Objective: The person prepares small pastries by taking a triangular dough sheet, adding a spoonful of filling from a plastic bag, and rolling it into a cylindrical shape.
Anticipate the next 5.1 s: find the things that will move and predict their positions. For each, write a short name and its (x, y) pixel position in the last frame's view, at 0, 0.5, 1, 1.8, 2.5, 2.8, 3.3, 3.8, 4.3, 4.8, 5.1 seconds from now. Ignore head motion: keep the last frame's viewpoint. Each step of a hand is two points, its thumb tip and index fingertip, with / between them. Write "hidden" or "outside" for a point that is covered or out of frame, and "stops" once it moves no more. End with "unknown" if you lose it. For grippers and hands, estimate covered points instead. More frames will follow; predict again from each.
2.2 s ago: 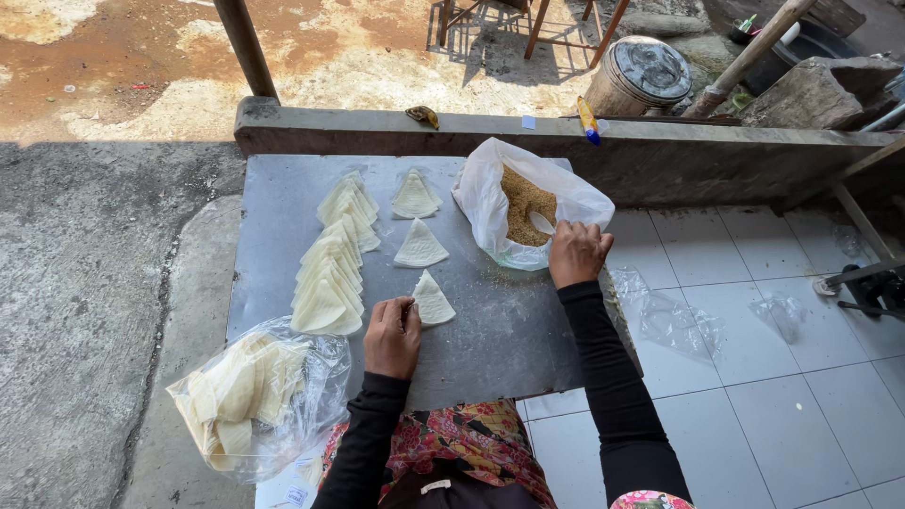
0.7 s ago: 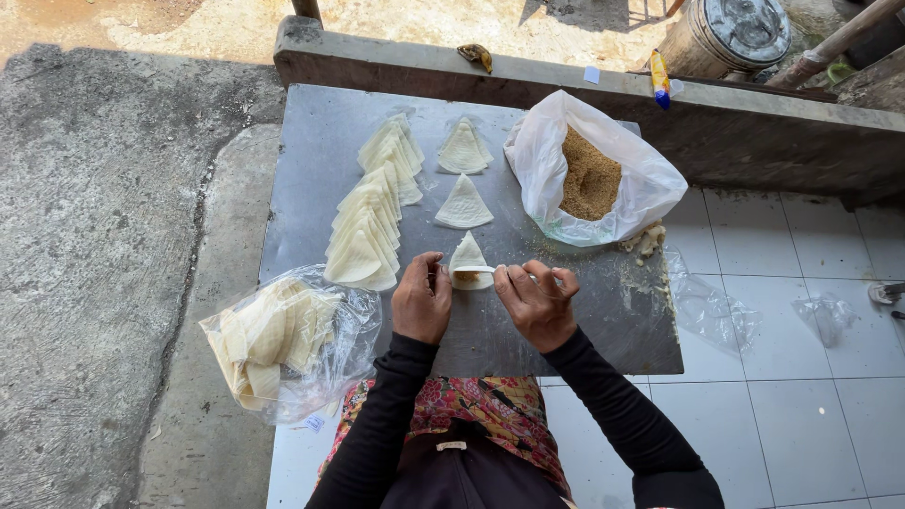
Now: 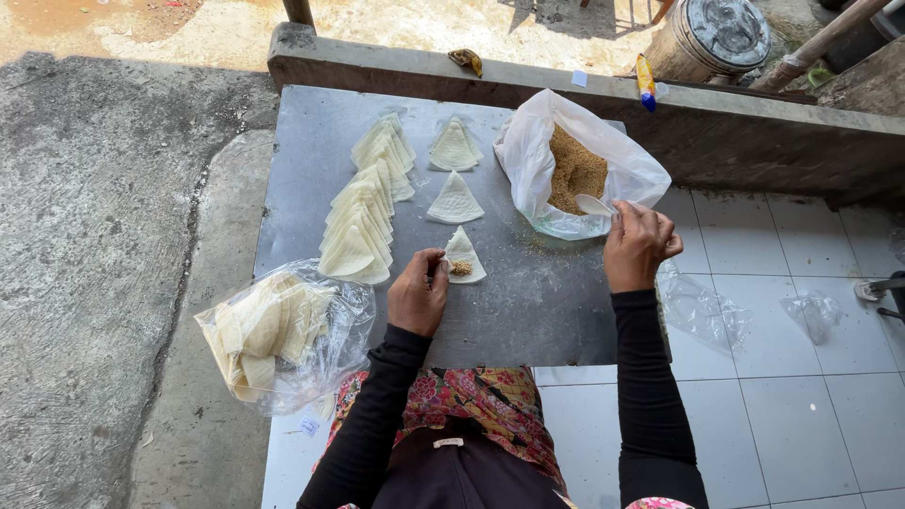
triangular dough sheet: (462, 260) (460, 259) (457, 255) (457, 253) (460, 256) (460, 259) (463, 254) (464, 253) (463, 251) (461, 247) (459, 237)
left hand: (444, 265)/(437, 254) (448, 268)/(443, 255) (447, 270)/(443, 256) (453, 281)/(450, 264) (449, 278)/(450, 268) (451, 265)/(446, 253) (456, 273)/(449, 265) (455, 269)/(449, 260) (456, 256)/(446, 253) (451, 245)/(445, 245) (447, 242)/(441, 239)
right hand: (613, 216)/(616, 203) (488, 278)/(481, 267) (467, 275)/(466, 268) (471, 276)/(464, 263) (471, 273)/(466, 264) (470, 270)/(464, 253) (469, 272)/(465, 263) (463, 274)/(465, 265) (469, 264)/(466, 254) (480, 271)/(466, 245) (485, 249)/(470, 217)

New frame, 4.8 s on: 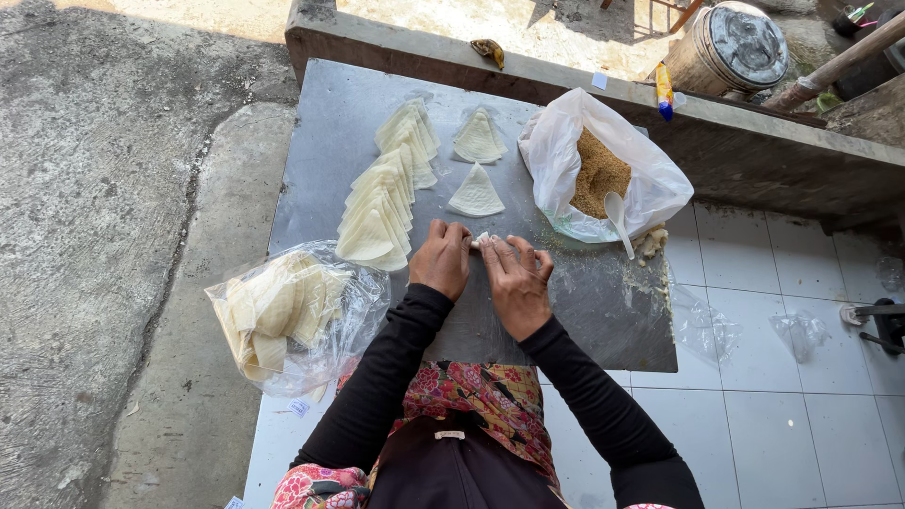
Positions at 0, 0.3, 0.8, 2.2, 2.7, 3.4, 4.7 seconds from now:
white plastic spoon: (618, 218) (618, 218) (618, 218) (618, 218) (611, 210) (611, 206) (495, 277)
triangular dough sheet: (477, 195) (477, 195) (477, 195) (485, 221) (480, 279) stops
left hand: (469, 238)/(463, 237) (466, 234)/(460, 231) (464, 235)/(460, 231) (466, 218)/(454, 218) (458, 275)/(449, 271) (455, 274)/(449, 271) (449, 268)/(446, 264)
right hand: (496, 266)/(486, 240) (502, 245)/(489, 211) (490, 242)/(490, 221) (589, 302)/(585, 282) (614, 237)/(625, 226) (624, 218)/(626, 217) (528, 294)/(523, 283)

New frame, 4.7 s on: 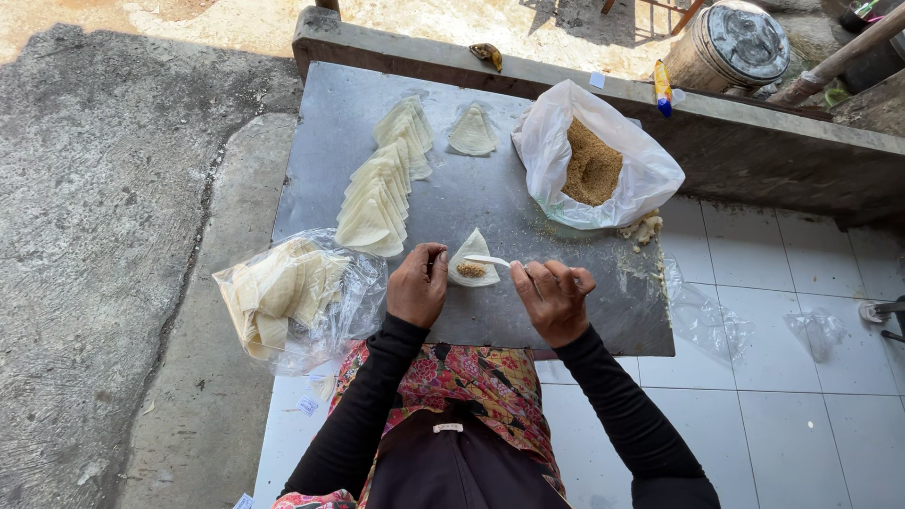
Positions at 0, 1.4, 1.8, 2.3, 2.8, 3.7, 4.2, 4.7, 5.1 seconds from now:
white plastic spoon: (486, 260) (602, 192) stops
triangular dough sheet: (472, 263) (474, 258) (474, 254) (473, 253) (475, 247) (475, 241) stops
left hand: (443, 254)/(440, 250) (464, 269)/(462, 254) (464, 273)/(464, 264) (466, 279)/(465, 263) (465, 264)/(464, 254) (465, 259)/(461, 253) (465, 250)/(455, 243) (467, 242)/(457, 241) (466, 240)/(457, 238)
right hand: (520, 278)/(514, 266) (485, 277)/(484, 267) (481, 281)/(477, 270) (479, 281)/(479, 267) (484, 263)/(484, 254) (475, 263)/(474, 252) (474, 256)/(476, 248) (480, 252)/(478, 243) (490, 260)/(479, 239)

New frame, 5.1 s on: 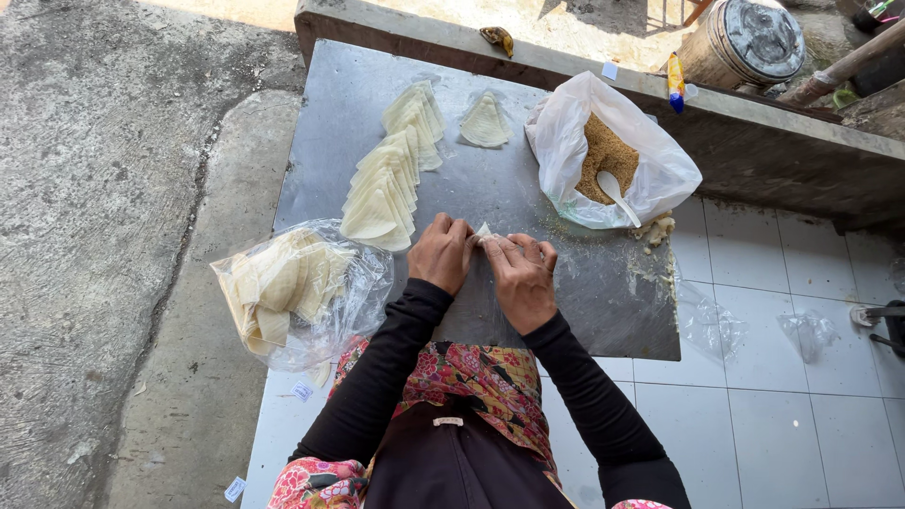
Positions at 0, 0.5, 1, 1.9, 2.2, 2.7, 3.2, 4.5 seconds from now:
triangular dough sheet: (484, 235) (480, 216) (479, 214) hidden hidden hidden hidden hidden
triangular dough sheet: (485, 123) (485, 123) (485, 123) (485, 123) (487, 123) (496, 182) (484, 253) (481, 256)
left hand: (475, 238)/(465, 235) (468, 227)/(459, 227) (467, 228)/(460, 226) (476, 148)/(466, 135) (468, 139)/(461, 130) (477, 176)/(472, 174) (459, 248)/(450, 246) (459, 251)/(451, 252)
right hand: (499, 260)/(489, 238) (503, 223)/(490, 194) (487, 223)/(489, 208) (472, 350)/(471, 345) (476, 382)/(471, 366) (532, 371)/(525, 352) (623, 213)/(632, 203) (636, 200)/(635, 200)

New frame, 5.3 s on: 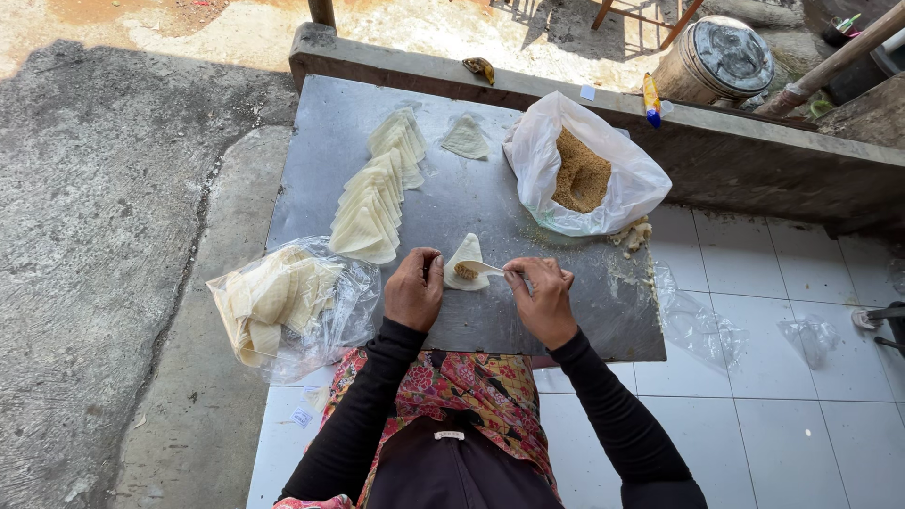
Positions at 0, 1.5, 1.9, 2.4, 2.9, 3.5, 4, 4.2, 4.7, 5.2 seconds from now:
white plastic spoon: (481, 269) (592, 202) stops
triangular dough sheet: (467, 266) (466, 264) (465, 259) (467, 257) (467, 255) (469, 252) stops
left hand: (438, 258)/(434, 257) (454, 270)/(449, 258) (457, 273)/(453, 258) (458, 278)/(459, 268) (462, 281)/(460, 266) (457, 260)/(453, 252) (456, 259)/(453, 252) (460, 264)/(458, 258) (460, 264)/(454, 256) (461, 254)/(453, 250)
right hand: (509, 275)/(509, 268) (490, 281)/(485, 275) (473, 280)/(473, 272) (471, 290)/(471, 272) (477, 284)/(472, 268) (476, 264)/(476, 256) (469, 274)/(470, 262) (471, 268)/(469, 257) (470, 264)/(470, 257) (474, 261)/(473, 251)

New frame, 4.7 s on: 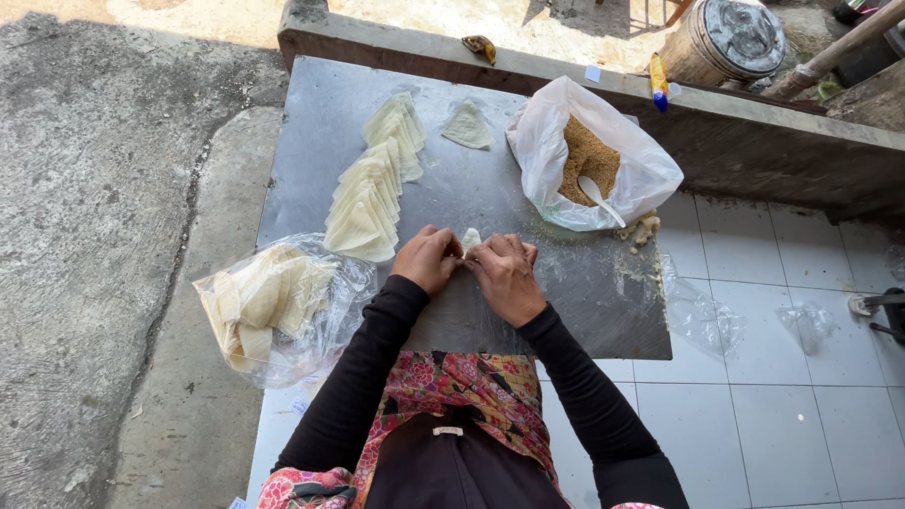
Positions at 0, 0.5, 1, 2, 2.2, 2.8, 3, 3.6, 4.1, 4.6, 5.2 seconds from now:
triangular dough sheet: (471, 243) (471, 242) (472, 240) (467, 223) (469, 222) (484, 348) hidden hidden hidden hidden hidden
triangular dough sheet: (467, 127) (467, 127) (467, 127) (467, 127) (467, 127) (467, 127) (467, 127) (471, 127) (480, 124) (481, 258) (467, 273)
small white paste cone: hidden hidden hidden hidden hidden (448, 227) (457, 161) hidden hidden hidden (401, 260)
left hand: (459, 260)/(452, 252) (460, 251)/(452, 246) (462, 250)/(453, 245) (452, 233)/(454, 219) (455, 231)/(453, 222) (450, 220)/(448, 210) (459, 165)/(449, 157) (446, 126)/(441, 114) (479, 137)/(471, 139) (463, 254)/(455, 245) (445, 271)/(439, 268)
right hand: (470, 262)/(470, 255) (474, 258)/(473, 248) (478, 254)/(476, 244) (497, 228)/(475, 198) (487, 230)/(479, 211) (495, 348)/(487, 341) (461, 397)/(456, 393) (499, 396)/(491, 370) (596, 281)/(598, 260) (602, 208)/(610, 201) (607, 206)/(610, 205)

